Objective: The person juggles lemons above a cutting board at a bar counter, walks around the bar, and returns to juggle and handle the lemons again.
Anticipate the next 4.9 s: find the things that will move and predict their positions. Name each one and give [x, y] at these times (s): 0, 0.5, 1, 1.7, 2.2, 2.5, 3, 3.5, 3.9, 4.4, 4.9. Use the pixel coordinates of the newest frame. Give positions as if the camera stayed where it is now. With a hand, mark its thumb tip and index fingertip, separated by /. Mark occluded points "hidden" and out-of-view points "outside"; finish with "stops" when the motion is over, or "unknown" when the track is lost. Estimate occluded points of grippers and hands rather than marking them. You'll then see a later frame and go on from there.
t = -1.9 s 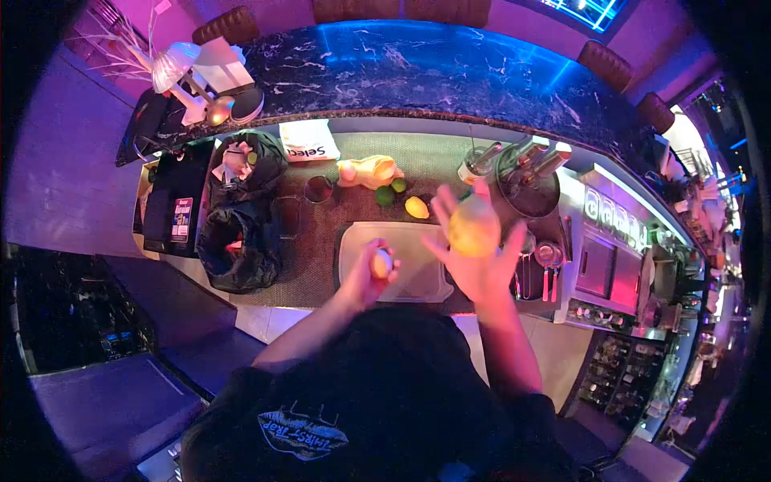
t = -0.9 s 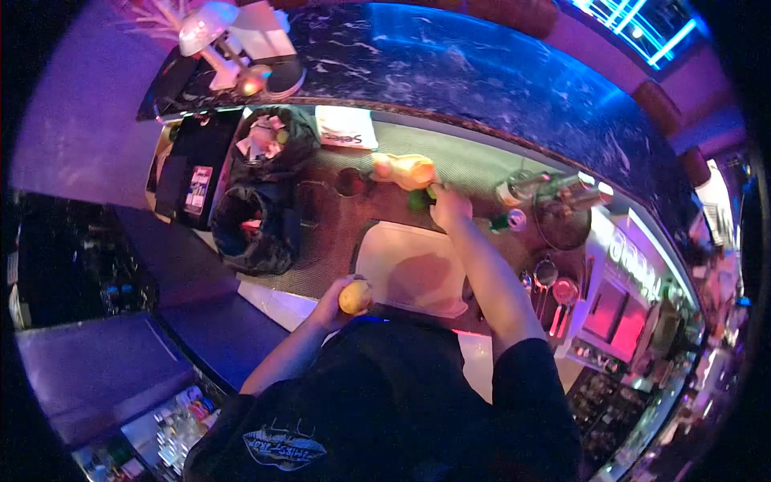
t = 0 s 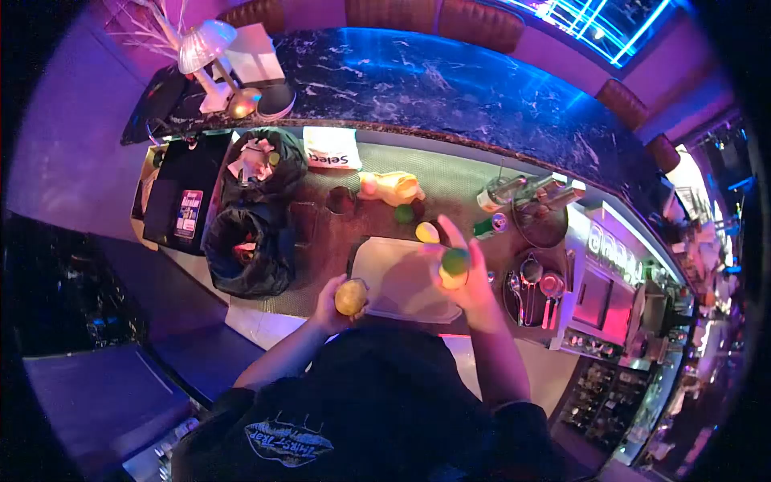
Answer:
large orange-yellow lemon: [351, 298] [361, 306] hidden hidden [438, 313] [435, 322] [432, 315] [433, 316] [437, 317] [456, 282] [470, 283]
pale, partly peeled lemon: [452, 278] [436, 322] [448, 331] hidden hidden hidden hidden hidden hidden [453, 317] [409, 275]
small green lime: [454, 260] [441, 308] [453, 400] [320, 340] hidden hidden hidden hidden hidden [367, 281] [437, 318]
left hand: [343, 276]/[361, 283] [356, 290]/[370, 296] [379, 295]/[435, 279] [351, 330]/[354, 335] [362, 307]/[357, 303] [375, 300]/[365, 303] [361, 293]/[355, 296] [359, 291]/[356, 294] [362, 285]/[357, 288] [374, 290]/[370, 271] [400, 245]/[436, 254]
right hand: [476, 238]/[445, 230] [457, 299]/[439, 293] [469, 311]/[445, 303] [409, 315]/[417, 305] [441, 309]/[439, 304] [432, 319]/[428, 316] [423, 317]/[420, 315] [431, 310]/[436, 311] [429, 314]/[435, 311] [468, 300]/[445, 293] [448, 299]/[433, 298]

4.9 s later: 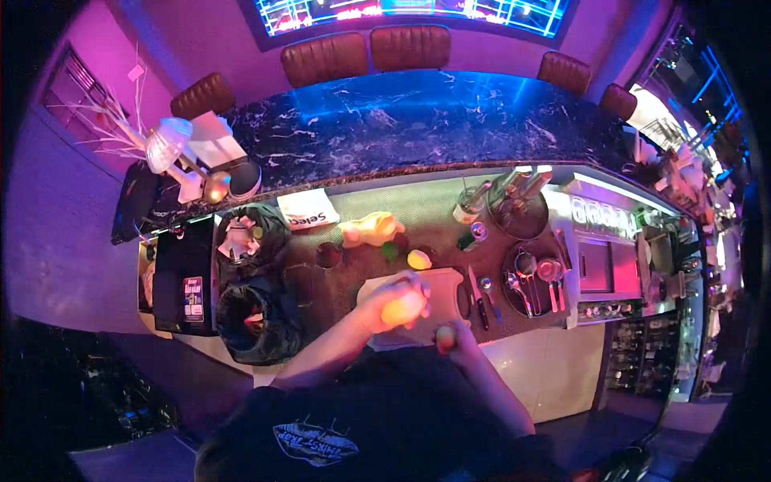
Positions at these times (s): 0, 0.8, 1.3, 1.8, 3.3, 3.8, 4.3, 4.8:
large orange-yellow lemon: [461, 297] [482, 293] [406, 320] [384, 325] [367, 271] stops
pale, partly peeled lemon: [401, 307] [397, 327] hidden hidden hidden hidden [425, 244] [425, 244]
small green lime: [445, 336] [436, 291] [436, 291] [433, 294] [407, 238] stops
left hand: [385, 283]/[419, 282] [391, 308]/[409, 316] [394, 305]/[422, 304] [377, 314]/[390, 319] [374, 313]/[346, 292] [374, 326]/[345, 306] [441, 348]/[435, 303] [488, 397]/[503, 353]
right hand: [450, 316]/[437, 319] [475, 285]/[451, 279] [451, 319]/[447, 312] [434, 293]/[438, 282] [409, 243]/[413, 230] [412, 256]/[415, 235] [407, 344]/[437, 296] [468, 383]/[500, 353]

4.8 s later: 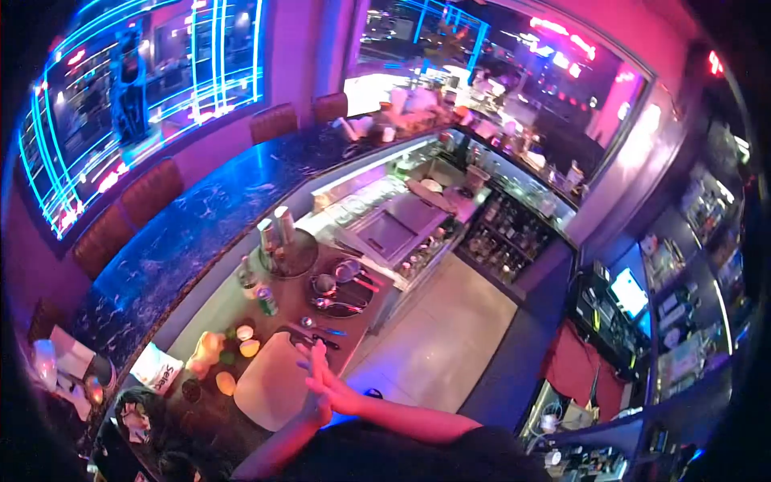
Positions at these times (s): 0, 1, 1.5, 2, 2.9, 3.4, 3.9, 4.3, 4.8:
left hand: [339, 379]/[319, 345] [487, 339]/[471, 321] [500, 349]/[489, 332] unknown
right hand: [310, 382]/[314, 347] [541, 352]/[554, 344] [545, 372]/[561, 366] unknown

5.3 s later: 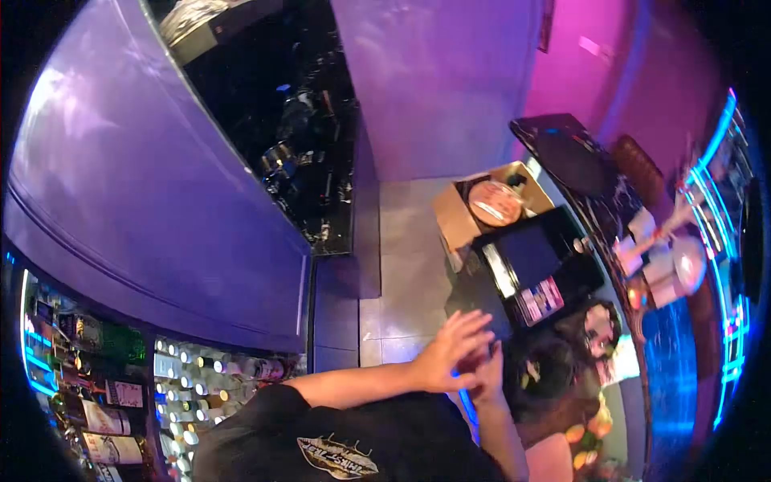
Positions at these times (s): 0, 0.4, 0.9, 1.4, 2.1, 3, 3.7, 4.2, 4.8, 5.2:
left hand: [477, 379]/[492, 335] [444, 232]/[452, 187] [467, 142]/[475, 137] [470, 128]/[459, 136] [474, 64]/[486, 74] [571, 92]/[580, 101] [580, 95]/[589, 105] [578, 94]/[588, 105] [583, 63]/[595, 75] [567, 68]/[564, 75]
right hand: [491, 343]/[462, 330] [475, 214]/[459, 195] [473, 165]/[466, 164] [464, 128]/[458, 134] [490, 77]/[499, 80] [559, 123]/[564, 133] [564, 125]/[568, 133] [562, 126]/[566, 134] [568, 100]/[574, 109] [536, 92]/[546, 95]

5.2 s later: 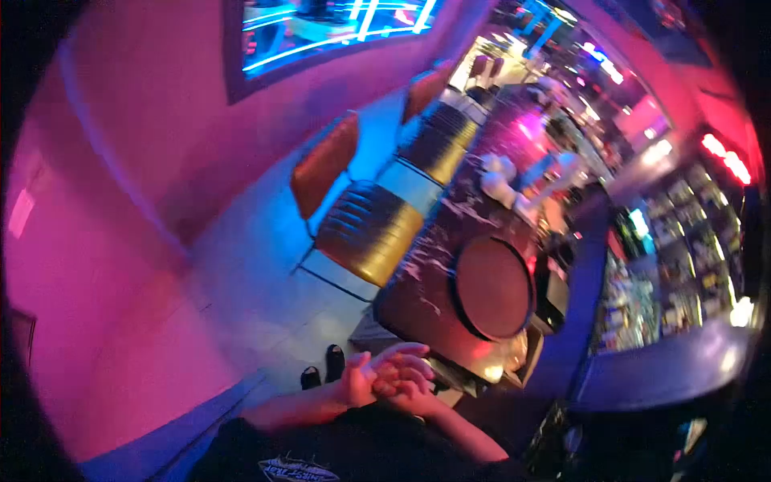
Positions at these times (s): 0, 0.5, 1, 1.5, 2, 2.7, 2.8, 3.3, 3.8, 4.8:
large orange-yellow lemon: hidden hidden hidden hidden hidden [541, 207] [541, 207] [541, 207] [542, 204] [588, 189]
left hand: [361, 350]/[426, 350] [512, 433]/[522, 425] [574, 473]/[582, 466] outside [584, 459]/[576, 458] [623, 343]/[611, 345] [622, 336]/[612, 336] [620, 279]/[618, 276] [553, 205]/[550, 197] [570, 202]/[564, 205]
right hand: [379, 396]/[381, 375] [464, 428]/[471, 414] [540, 456]/[540, 449] [552, 473]/[550, 468] [579, 434]/[576, 430] [612, 338]/[606, 337] [614, 331]/[606, 333] [618, 278]/[614, 279] [602, 233]/[597, 233] [582, 173]/[581, 181]

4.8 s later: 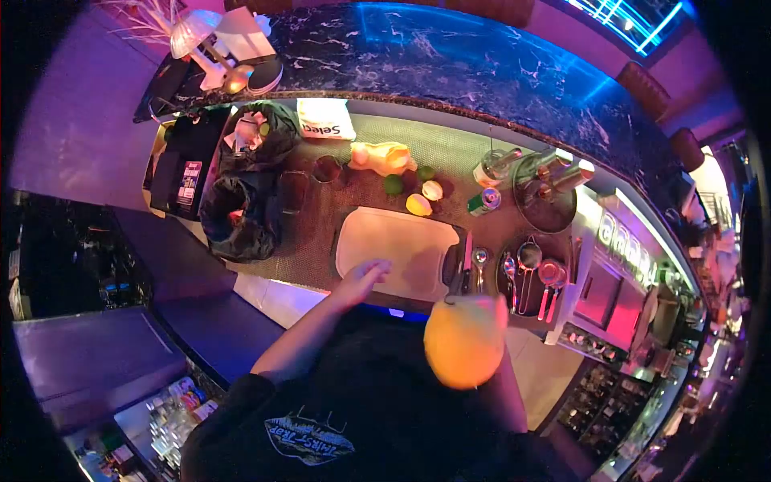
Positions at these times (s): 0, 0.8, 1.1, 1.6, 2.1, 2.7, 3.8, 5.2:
large orange-yellow lemon: [464, 343] [340, 278] [330, 263] [355, 252] [344, 226] [378, 200] [401, 203] [401, 203]
pale, partly peeled lemon: [432, 190] [432, 190] [432, 190] [432, 190] [432, 190] [432, 190] [444, 217] [385, 315]
bright yellow lemon: [418, 205] [413, 204] [416, 213] [546, 326] [337, 265] [330, 255] [326, 265] [367, 263]
left hand: [383, 267]/[389, 265] [331, 255]/[354, 272] [341, 271]/[333, 258] [365, 264]/[361, 229] [332, 236]/[345, 262] [327, 246]/[336, 251] [323, 244]/[336, 257] [317, 251]/[367, 241]
right hand: [504, 293]/[460, 285] [406, 214]/[413, 192] [410, 215]/[415, 206] [415, 264]/[409, 255] [401, 277]/[395, 271] [383, 230]/[394, 204] [451, 207]/[441, 205] [387, 298]/[378, 295]

